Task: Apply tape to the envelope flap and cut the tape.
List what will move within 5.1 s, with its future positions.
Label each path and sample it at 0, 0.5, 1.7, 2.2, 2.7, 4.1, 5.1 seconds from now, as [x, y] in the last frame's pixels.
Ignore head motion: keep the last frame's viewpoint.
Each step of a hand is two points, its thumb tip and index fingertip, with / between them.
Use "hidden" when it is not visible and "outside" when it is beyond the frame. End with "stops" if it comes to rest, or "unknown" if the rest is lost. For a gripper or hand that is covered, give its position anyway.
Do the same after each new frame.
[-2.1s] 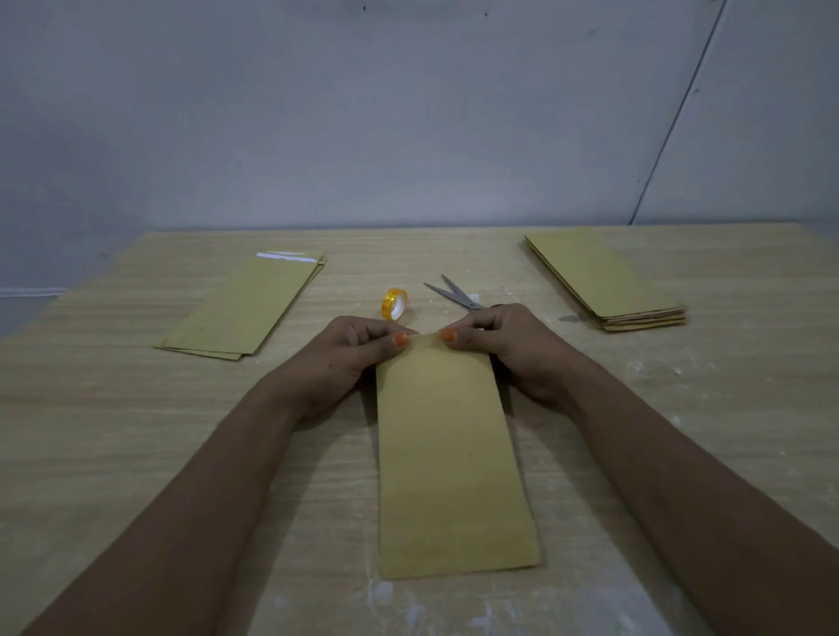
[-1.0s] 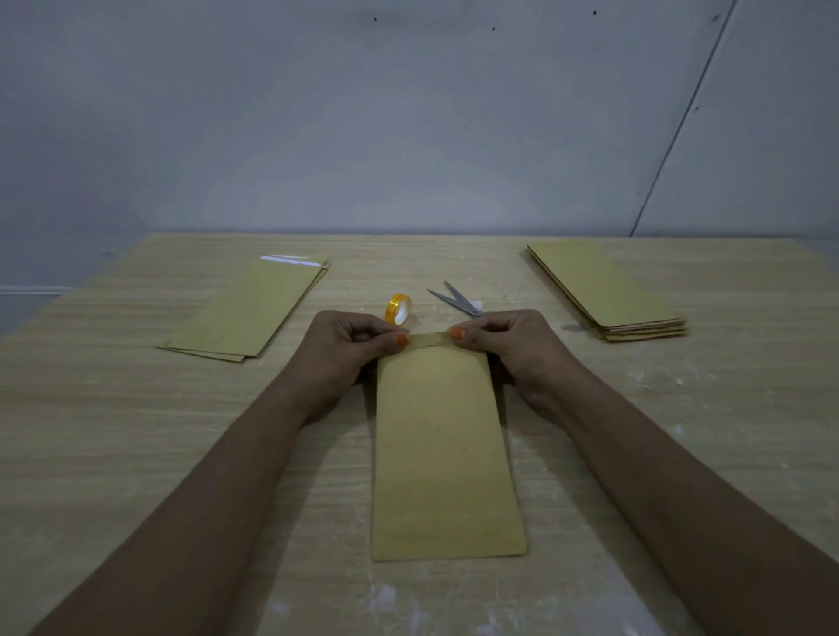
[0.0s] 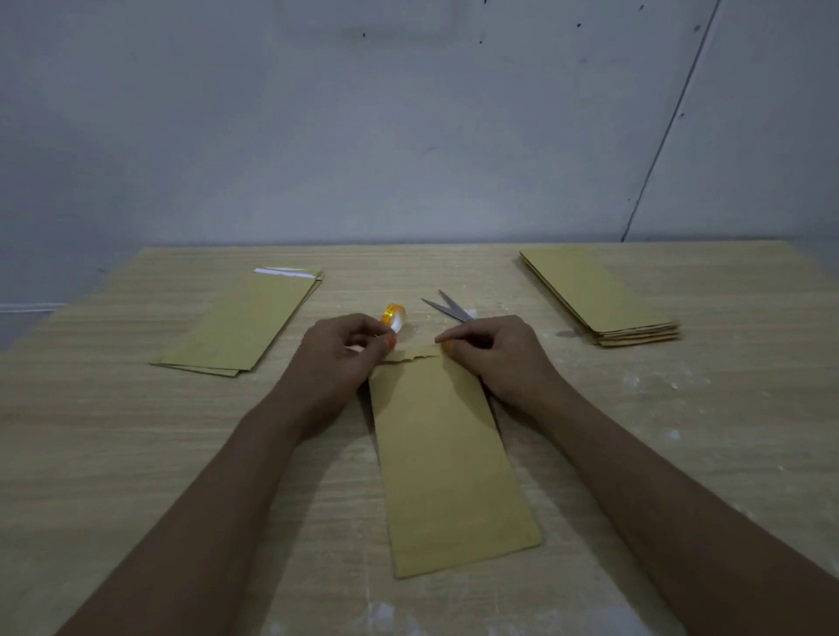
brown paper envelope: [442, 449] [435, 468] stops
small yellow tape roll: [393, 319] [398, 304] [435, 329] [433, 329] [438, 332] [432, 343] [429, 341]
left hand: [390, 336]/[395, 341] [388, 308]/[389, 306] [419, 331]/[432, 317] [420, 327]/[433, 319] [424, 331]/[435, 325] [424, 333]/[436, 326] [422, 333]/[428, 329]
right hand: [449, 343]/[437, 340] [434, 357]/[433, 335] [449, 323]/[448, 330] [453, 311]/[442, 327] [450, 321]/[456, 332] [442, 334]/[450, 337] [443, 334]/[446, 338]

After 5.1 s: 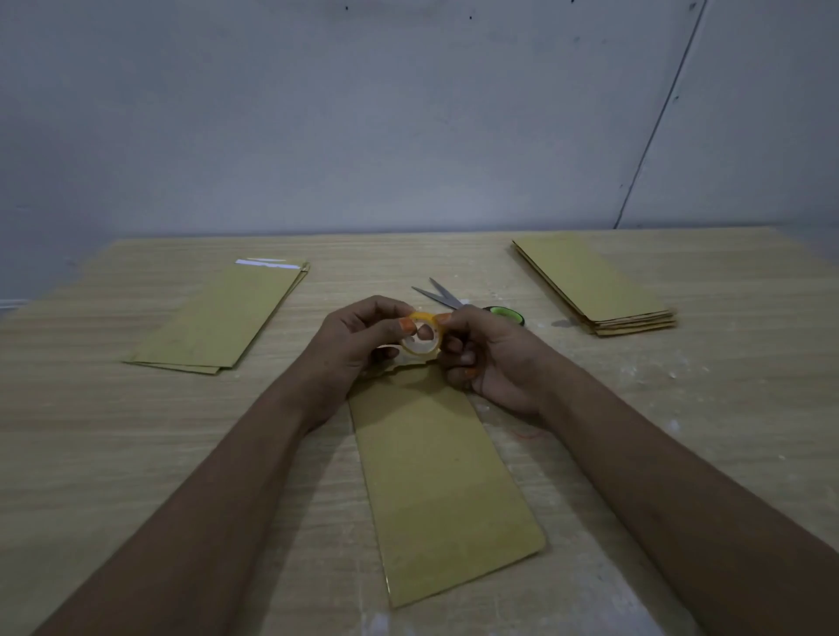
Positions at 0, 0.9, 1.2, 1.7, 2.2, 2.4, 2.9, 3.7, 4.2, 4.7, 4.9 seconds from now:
small yellow tape roll: [421, 333] [425, 334] [429, 330] [428, 329] [427, 326] [427, 328] [420, 322] [420, 327] [422, 330] [397, 332] [402, 334]
left hand: [414, 326]/[420, 321] [416, 336]/[416, 306] [422, 333]/[421, 325] [420, 326]/[424, 320] [418, 321]/[425, 318] [413, 323]/[426, 319] [413, 324]/[421, 313] [421, 345]/[419, 327] [427, 337]/[417, 333] [427, 328]/[407, 344] [430, 328]/[412, 349]
right hand: [436, 326]/[439, 330] [438, 324]/[446, 329] [440, 320]/[443, 326] [439, 320]/[443, 328] [445, 321]/[440, 329] [438, 321]/[440, 328] [435, 303]/[429, 318] [440, 311]/[435, 312] [444, 309]/[435, 321] [436, 313]/[432, 321] [431, 314]/[444, 300]

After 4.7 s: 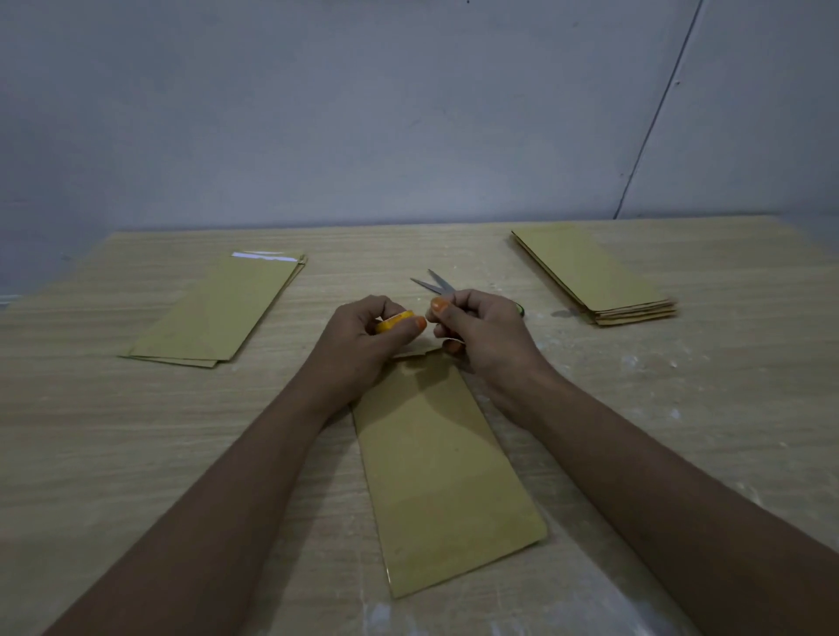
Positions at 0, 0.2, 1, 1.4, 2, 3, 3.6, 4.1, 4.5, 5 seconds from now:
brown paper envelope: [434, 451] [434, 451] [434, 451] [434, 451] [435, 452] [432, 446] [439, 446] [441, 446] [441, 439] [444, 412]
small yellow tape roll: [396, 323] [401, 324] [386, 326] [396, 333] [403, 340] [398, 338] [368, 341] [373, 347] [359, 339] [351, 344]
left hand: [425, 318]/[406, 335] [429, 318]/[410, 340] [418, 327]/[374, 343] [420, 341]/[385, 347] [426, 352]/[395, 351] [405, 320]/[393, 351] [406, 337]/[369, 356] [399, 356]/[368, 367] [397, 326]/[354, 360] [368, 334]/[332, 361]
right hand: [435, 303]/[431, 311] [430, 304]/[443, 290] [445, 336]/[447, 321] [450, 346]/[455, 329] [443, 342]/[449, 321] [433, 355]/[409, 323] [432, 355]/[410, 334] [433, 357]/[411, 335] [411, 368]/[402, 341] [407, 352]/[388, 332]

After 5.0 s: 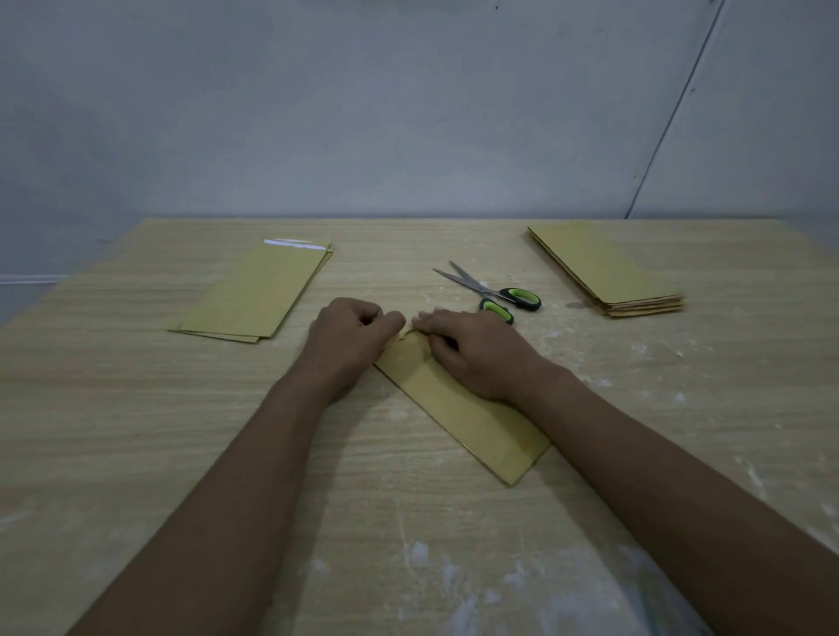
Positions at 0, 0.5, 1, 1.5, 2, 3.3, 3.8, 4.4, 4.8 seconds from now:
small yellow tape roll: [383, 326] [375, 330] [370, 335] [364, 339] [358, 344] [350, 344] stops
left hand: [400, 316]/[367, 340] [401, 325]/[372, 346] [387, 319]/[365, 347] [394, 340]/[368, 365] [380, 307]/[353, 344] [367, 326]/[334, 342] [369, 315]/[344, 348] [361, 322]/[337, 346] [361, 322]/[342, 353]
right hand: [433, 336]/[414, 317] [435, 339]/[405, 310] [429, 346]/[405, 319] [427, 347]/[399, 323] [411, 357]/[390, 328] [401, 351]/[376, 318] [392, 360]/[374, 322] [396, 363]/[411, 303] [501, 301]/[516, 305]

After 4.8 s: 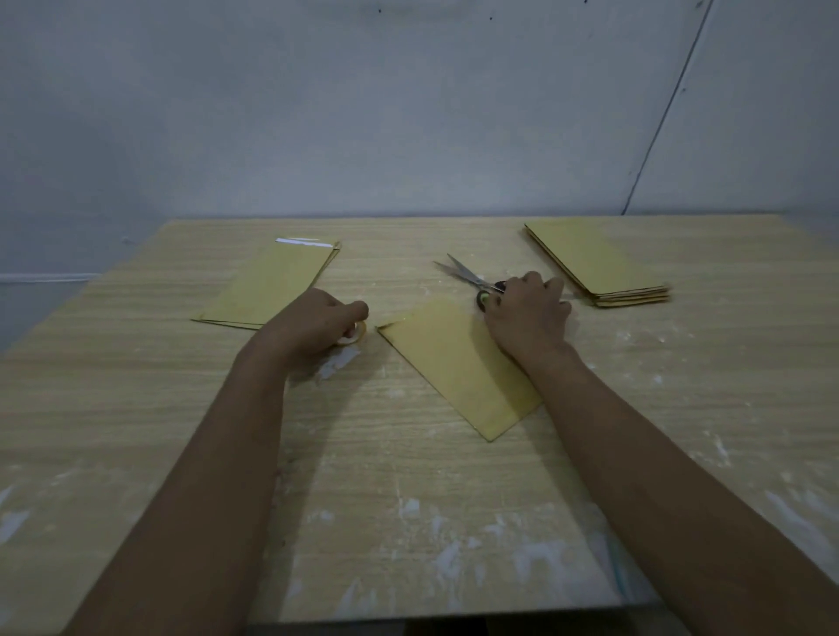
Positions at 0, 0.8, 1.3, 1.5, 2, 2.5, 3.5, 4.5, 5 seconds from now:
small yellow tape roll: [350, 329] [348, 331] [343, 333] [340, 332] [338, 336] [320, 282] [422, 261] stops
scissors with green and black handles: [482, 285] [430, 336] [428, 354] [420, 356] [388, 344] [384, 355] [462, 269] stops
left hand: [364, 310]/[347, 337] [359, 309]/[342, 331] [358, 309]/[339, 333] [356, 305]/[339, 331] [353, 307]/[338, 329] [356, 275]/[329, 292] [416, 264]/[418, 262] [424, 263]/[421, 268] [426, 265]/[422, 268]
right hand: [494, 291]/[510, 296] [433, 352]/[468, 331] [438, 379]/[477, 357] [432, 381]/[469, 357] [413, 371]/[425, 349] [381, 377]/[421, 350] [469, 282]/[481, 287] [462, 274]/[471, 282] [463, 257]/[469, 258]

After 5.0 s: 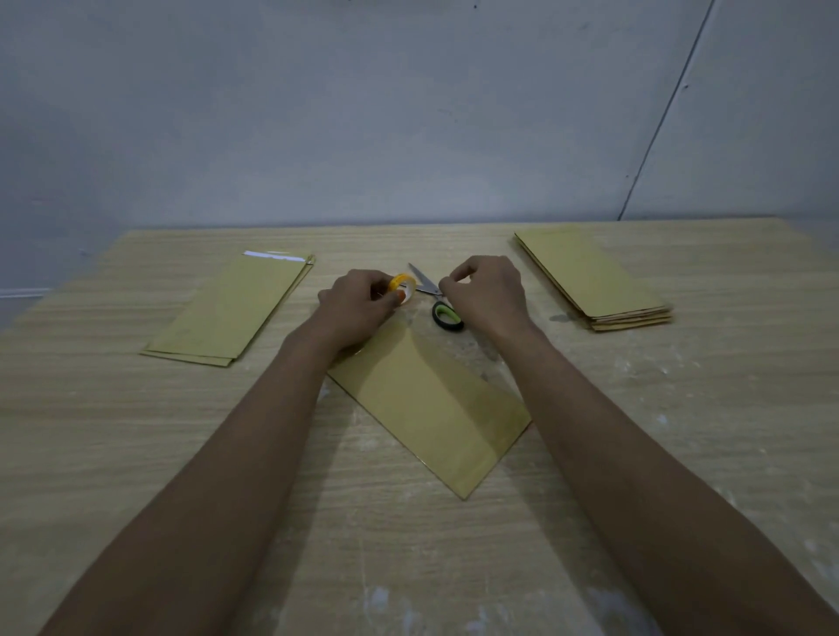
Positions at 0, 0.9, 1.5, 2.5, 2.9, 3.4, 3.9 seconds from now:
brown paper envelope: [427, 393] [420, 411] [434, 415] [431, 367] stops
left hand: [405, 287]/[401, 289] [380, 351]/[375, 342] [392, 358]/[369, 327] [355, 289]/[349, 303] [351, 284]/[362, 298] [350, 281]/[369, 296] [357, 287]/[369, 306]
right hand: [446, 278]/[453, 278] [393, 341]/[404, 309] [396, 339]/[406, 302] [444, 271]/[456, 272] [445, 269]/[448, 270] [448, 264]/[440, 283] [431, 264]/[432, 292]

